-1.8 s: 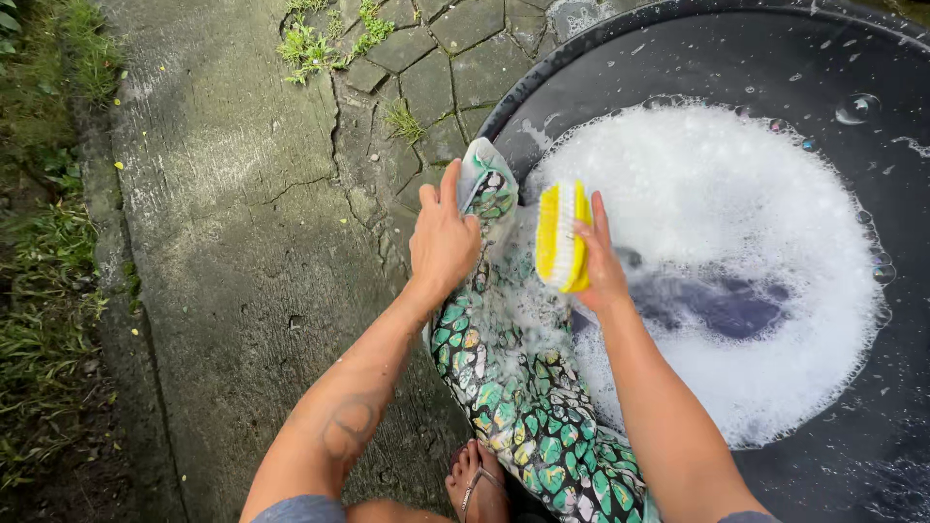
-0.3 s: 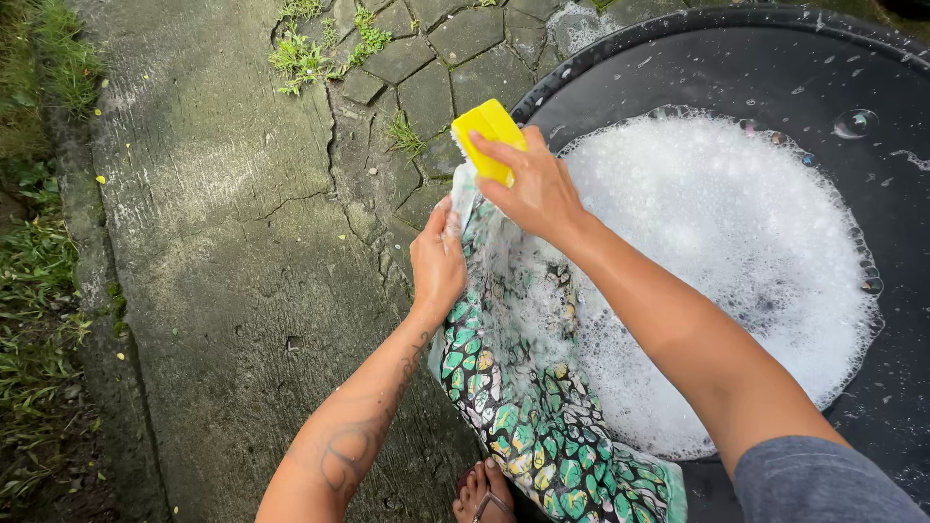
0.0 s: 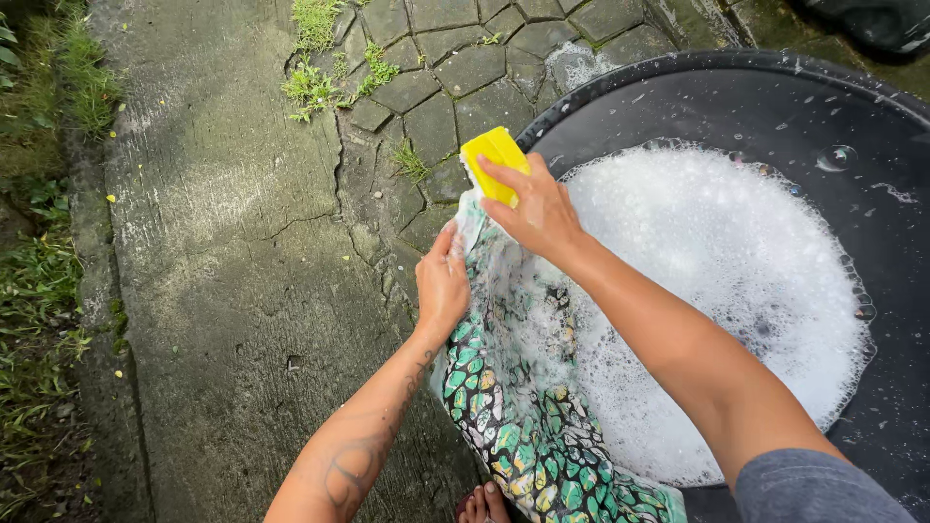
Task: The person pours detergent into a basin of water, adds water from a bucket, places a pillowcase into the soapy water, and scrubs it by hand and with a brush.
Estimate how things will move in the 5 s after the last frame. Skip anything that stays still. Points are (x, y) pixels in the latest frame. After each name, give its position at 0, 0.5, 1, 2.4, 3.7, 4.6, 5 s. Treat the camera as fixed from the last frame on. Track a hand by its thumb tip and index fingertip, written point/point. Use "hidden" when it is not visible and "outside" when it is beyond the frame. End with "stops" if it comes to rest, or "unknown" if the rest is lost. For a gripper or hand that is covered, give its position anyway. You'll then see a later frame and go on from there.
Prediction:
green patterned pillowcase: (523, 402) (523, 413) (519, 403) (519, 408) (495, 393) (472, 427) (477, 423)
yellow scrub brush: (496, 166) (504, 242) (529, 248) (511, 253) (698, 323) (482, 285) (498, 272)
left hand: (456, 238)/(454, 221) (456, 239)/(457, 216) (466, 235)/(463, 221) (458, 231)/(459, 222) (362, 283)/(350, 265) (448, 268)/(432, 236) (442, 233)/(441, 226)
right hand: (485, 226)/(476, 180) (482, 267)/(486, 222) (514, 246)/(535, 218) (504, 262)/(525, 232) (704, 317)/(705, 289) (472, 293)/(494, 254) (480, 280)/(503, 242)

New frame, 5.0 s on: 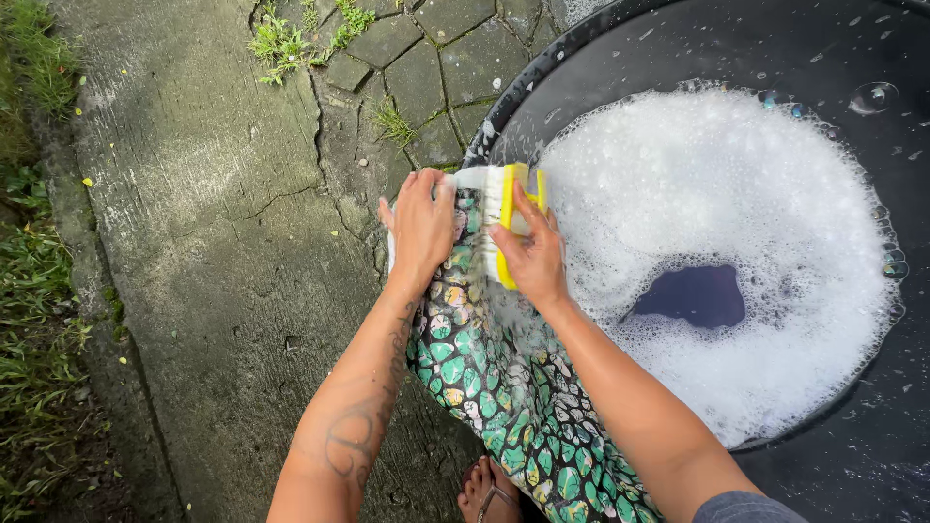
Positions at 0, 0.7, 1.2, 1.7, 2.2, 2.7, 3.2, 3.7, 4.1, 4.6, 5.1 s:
yellow scrub brush: (510, 224) (510, 235) (486, 240) (507, 239) (492, 229) (511, 234) (494, 234) (505, 237) (494, 242) (512, 235) (778, 289)
left hand: (445, 188)/(443, 180) (451, 176)/(435, 189) (449, 171)/(436, 182) (452, 171)/(437, 183) (451, 163)/(437, 176) (457, 171)/(440, 184) (456, 162)/(442, 174) (460, 167)/(445, 180) (458, 164)/(443, 177) (458, 168)/(443, 178) (385, 266)/(372, 244)
right hand: (491, 234)/(512, 191) (485, 235)/(506, 196) (481, 245)/(500, 203) (484, 228)/(505, 191) (483, 237)/(504, 195) (486, 233)/(510, 195) (484, 234)/(507, 197) (487, 234)/(512, 197) (489, 238)/(512, 198) (500, 223)/(522, 185) (737, 285)/(782, 247)

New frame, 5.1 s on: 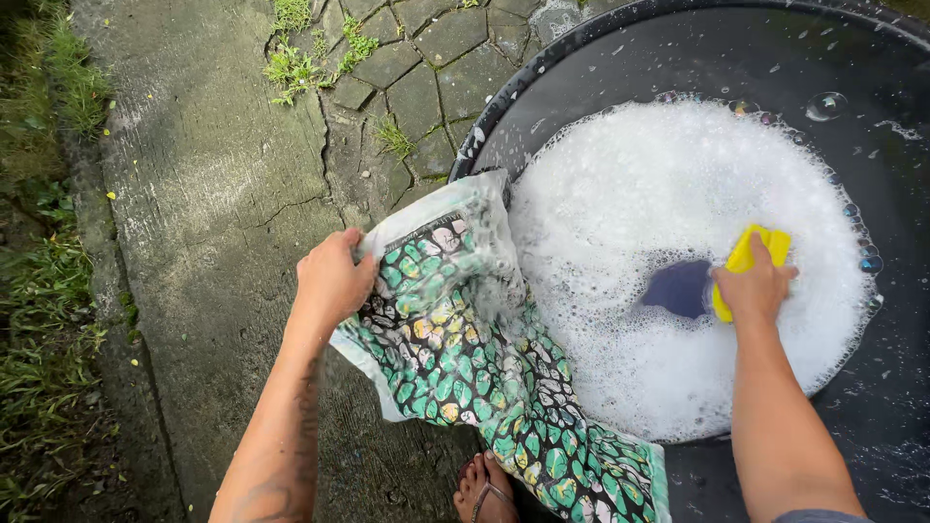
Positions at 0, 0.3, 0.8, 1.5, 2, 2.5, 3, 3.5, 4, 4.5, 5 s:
green patterned pillowcase: (487, 356) (504, 372) (492, 364) (487, 358) (489, 352) (490, 346) (488, 353) (485, 351) (492, 351) (486, 351) (487, 407)
yellow scrub brush: (748, 269) (556, 235) (474, 236) (475, 228) (485, 210) (487, 214) (484, 217) (482, 222) (488, 210) (487, 219) (566, 242)
left hand: (379, 249)/(367, 231) (450, 199)/(430, 191) (438, 186)/(421, 196) (441, 178)/(419, 184) (437, 175)/(417, 182) (434, 173)/(415, 181) (434, 175)/(416, 182) (435, 177)/(416, 184) (436, 173)/(418, 181) (436, 178)/(417, 186) (504, 236)/(467, 229)
right hand: (711, 267)/(750, 230) (544, 235)/(561, 199) (475, 240)/(491, 201) (468, 227)/(485, 183) (465, 215)/(485, 173) (469, 211)/(486, 173) (465, 229)/(482, 186) (469, 220)/(489, 183) (468, 216)/(491, 173) (471, 221)/(489, 183) (557, 256)/(585, 186)

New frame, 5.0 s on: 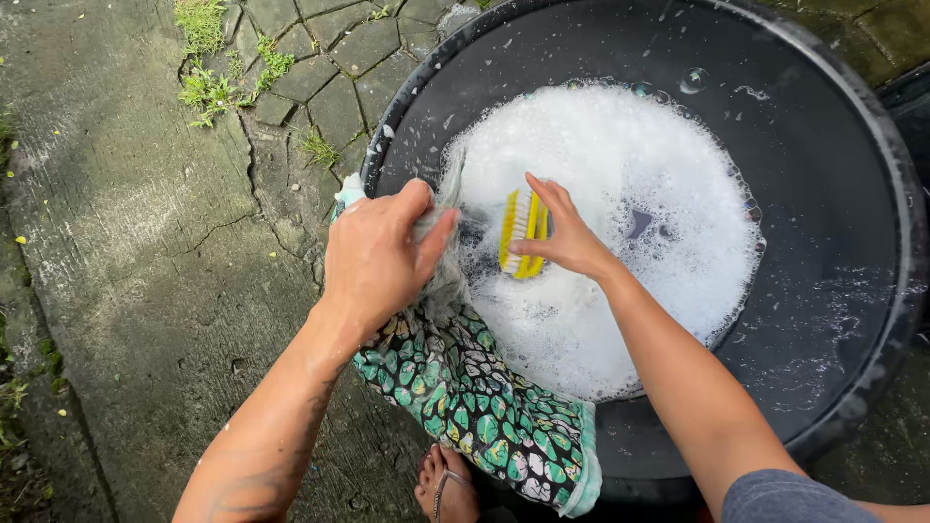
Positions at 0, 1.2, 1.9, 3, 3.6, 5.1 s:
green patterned pillowcase: (458, 370) (622, 301) (534, 221) (576, 263) (544, 292) (555, 296)
yellow scrub brush: (523, 234) hidden hidden (699, 188) stops
left hand: (456, 220)/(423, 218) (656, 253)/(654, 223) (548, 302)/(560, 273) (552, 233)/(537, 213) (572, 176)/(537, 141) (599, 221)/(585, 185)
right hand: (518, 248)/(535, 184) (672, 258)/(687, 221) (657, 248)/(664, 220) (647, 228)/(690, 187) (640, 264)/(676, 243) (639, 256)/(641, 252)

